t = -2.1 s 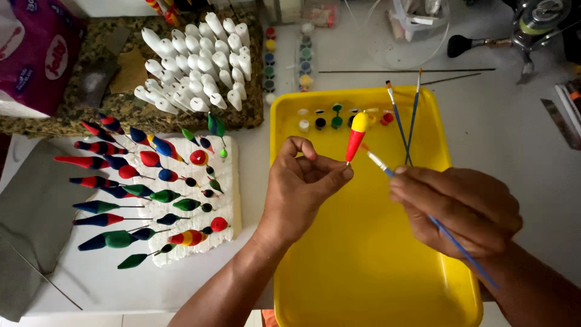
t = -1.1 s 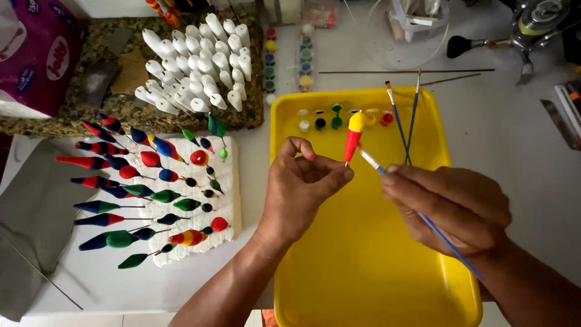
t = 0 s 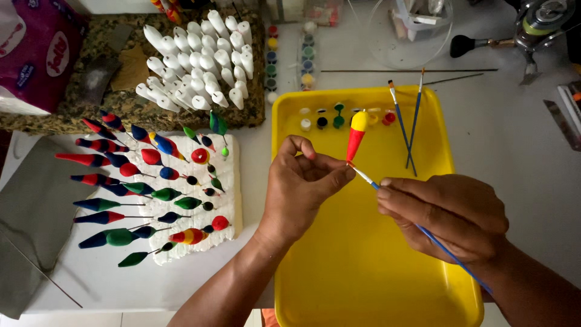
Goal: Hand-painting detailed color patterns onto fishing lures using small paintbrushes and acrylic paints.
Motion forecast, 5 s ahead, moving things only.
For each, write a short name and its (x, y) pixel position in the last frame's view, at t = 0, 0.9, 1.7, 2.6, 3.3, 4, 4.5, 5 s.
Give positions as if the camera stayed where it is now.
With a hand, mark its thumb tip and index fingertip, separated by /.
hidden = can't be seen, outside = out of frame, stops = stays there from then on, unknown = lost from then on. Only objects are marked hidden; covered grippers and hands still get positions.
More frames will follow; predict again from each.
blue paintbrush with red tip: (420, 228) (443, 208) (467, 189) (462, 188) (470, 185) (474, 182) (461, 167) (464, 170)
right hand: (388, 197)/(382, 197) (398, 184)/(400, 179) (420, 172)/(421, 162) (416, 171)/(419, 158) (424, 166)/(428, 156) (431, 165)/(429, 156) (417, 164)/(413, 155) (429, 157)/(423, 154)

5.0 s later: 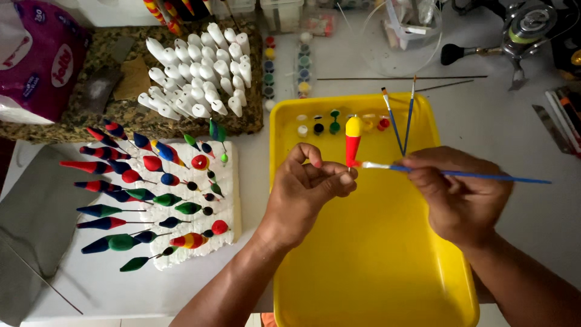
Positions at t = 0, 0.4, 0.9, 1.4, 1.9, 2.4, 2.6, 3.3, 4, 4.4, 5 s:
red and yellow fishing float: (352, 140) (354, 141) (360, 147) (367, 154) (364, 152) (361, 150) (360, 151) (358, 150) (360, 152) (359, 150) (356, 148)
blue paintbrush with red tip: (453, 174) (458, 165) (461, 158) (461, 147) (461, 140) (469, 153) (465, 153) (460, 152) (461, 157) (460, 154) (465, 155)
left hand: (346, 176)/(317, 168) (347, 177)/(321, 168) (349, 180)/(323, 170) (353, 186)/(326, 173) (354, 186)/(329, 173) (352, 184)/(326, 170) (352, 184)/(326, 171) (353, 183)/(325, 169) stops
right hand: (420, 162)/(414, 159) (416, 161)/(413, 154) (431, 157)/(424, 149) (440, 149)/(427, 146) (439, 143)/(425, 142) (440, 148)/(430, 147) (432, 152)/(426, 147) (434, 150)/(423, 144) (429, 156)/(422, 146) (431, 152)/(421, 143) (437, 152)/(427, 145)

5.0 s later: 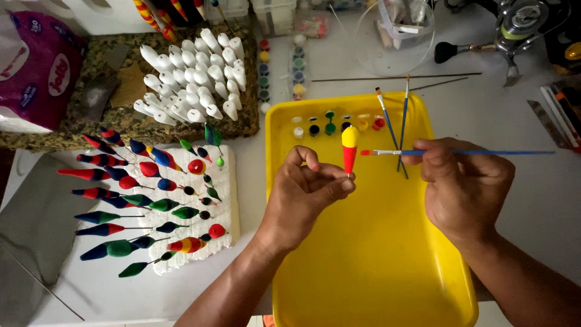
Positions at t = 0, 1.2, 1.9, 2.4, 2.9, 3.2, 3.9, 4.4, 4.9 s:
red and yellow fishing float: (350, 149) (349, 151) (351, 152) (349, 152) (350, 153) (350, 153) (344, 149) (301, 122) (261, 117)
blue paintbrush with red tip: (458, 153) (453, 153) (451, 156) (450, 154) (450, 152) (452, 148) (436, 136) (387, 146) (292, 149)
left hand: (345, 183)/(315, 170) (346, 184)/(316, 173) (349, 186)/(316, 172) (347, 186)/(318, 174) (347, 185)/(319, 173) (345, 185)/(319, 174) (334, 179)/(301, 172) (310, 151)/(275, 153) (281, 149)/(238, 157)
right hand: (429, 151)/(420, 144) (421, 153)/(414, 146) (420, 155)/(415, 147) (422, 154)/(414, 145) (423, 149)/(414, 145) (425, 147)/(417, 148) (447, 150)/(432, 112) (385, 166)/(376, 158) (284, 152)/(295, 146)

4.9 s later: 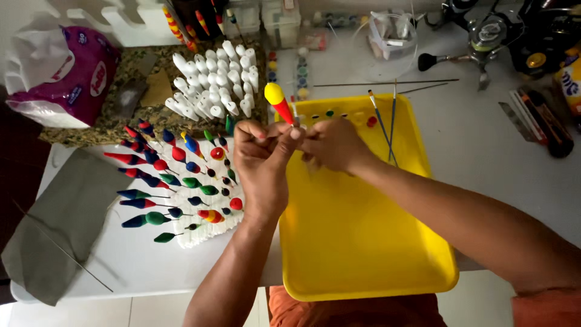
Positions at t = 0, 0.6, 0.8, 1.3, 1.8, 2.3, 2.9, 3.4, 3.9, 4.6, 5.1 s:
red and yellow fishing float: (281, 104) (282, 102) (289, 104) (292, 104) (302, 108) (326, 118) (345, 129) (353, 135) (374, 166) (396, 193) (393, 184)
blue paintbrush with red tip: (301, 137) (294, 139) (296, 140) (298, 140) (293, 124) stops
left hand: (296, 129)/(261, 136) (301, 127)/(267, 134) (305, 128)/(270, 134) (307, 128)/(273, 135) (313, 132)/(278, 136) (330, 147)/(297, 141) (339, 157)/(318, 151) (345, 162)/(320, 152) (361, 187)/(334, 168) (374, 202)/(367, 180) (375, 198)/(363, 174)
right hand: (295, 139)/(303, 137) (293, 129)/(305, 144) (297, 132)/(310, 145) (295, 132)/(312, 149) (301, 133)/(309, 150) (354, 152)/(365, 160) (424, 115)/(423, 114) (425, 116)/(423, 113) (423, 119)/(422, 114) (436, 111)/(436, 105) (394, 115)/(383, 106)

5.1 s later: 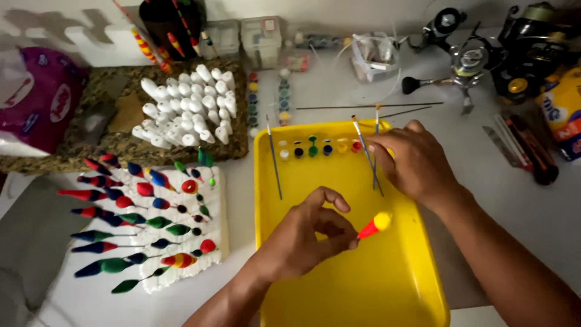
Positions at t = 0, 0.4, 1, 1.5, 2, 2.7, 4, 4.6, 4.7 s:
red and yellow fishing float: (375, 226) (373, 221) (279, 141) (281, 141) (283, 142) (284, 143) (343, 190) stops
blue paintbrush with yellow tip: (376, 145) (387, 131) (389, 107) (340, 124) (337, 128) (343, 120) (472, 187) (460, 199) (459, 199)
left hand: (356, 242)/(343, 214) (352, 240)/(339, 214) (288, 174)/(259, 174) (291, 170)/(262, 169) (293, 172)/(264, 169) (294, 172)/(264, 170) (330, 198)/(309, 197) stops
right hand: (376, 146)/(364, 135) (381, 133)/(374, 123) (362, 118)/(358, 116) (320, 133)/(317, 134) (322, 136)/(317, 138) (323, 131)/(323, 133) (470, 190)/(457, 181) (428, 205)/(417, 196) (427, 203)/(416, 193)

